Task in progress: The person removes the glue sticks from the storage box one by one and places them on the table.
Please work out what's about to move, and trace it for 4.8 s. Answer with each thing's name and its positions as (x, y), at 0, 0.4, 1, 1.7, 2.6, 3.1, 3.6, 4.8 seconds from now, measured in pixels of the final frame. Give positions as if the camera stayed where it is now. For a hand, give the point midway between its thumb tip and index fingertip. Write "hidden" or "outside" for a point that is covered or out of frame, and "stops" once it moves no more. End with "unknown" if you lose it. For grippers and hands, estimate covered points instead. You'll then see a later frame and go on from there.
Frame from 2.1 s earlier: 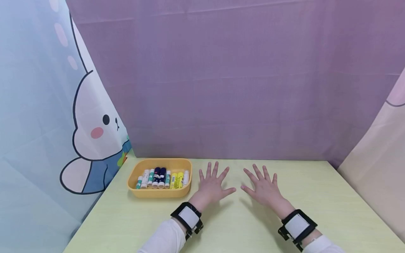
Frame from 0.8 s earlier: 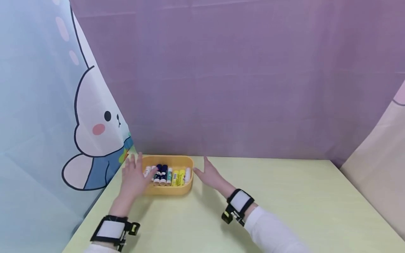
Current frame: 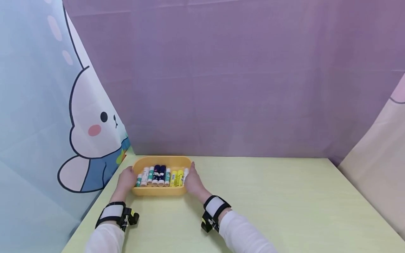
orange plastic storage box: hidden (165, 177) (182, 181) (204, 183) (212, 185) stops
white glue stick: (185, 175) (190, 177) (207, 181) (228, 184) (237, 186) (236, 186) (237, 187) hidden
yellow glue stick: (180, 178) (184, 180) (201, 183) (222, 186) (230, 187) stops
yellow glue stick: (173, 179) (177, 180) (194, 183) (215, 186) (223, 187) stops

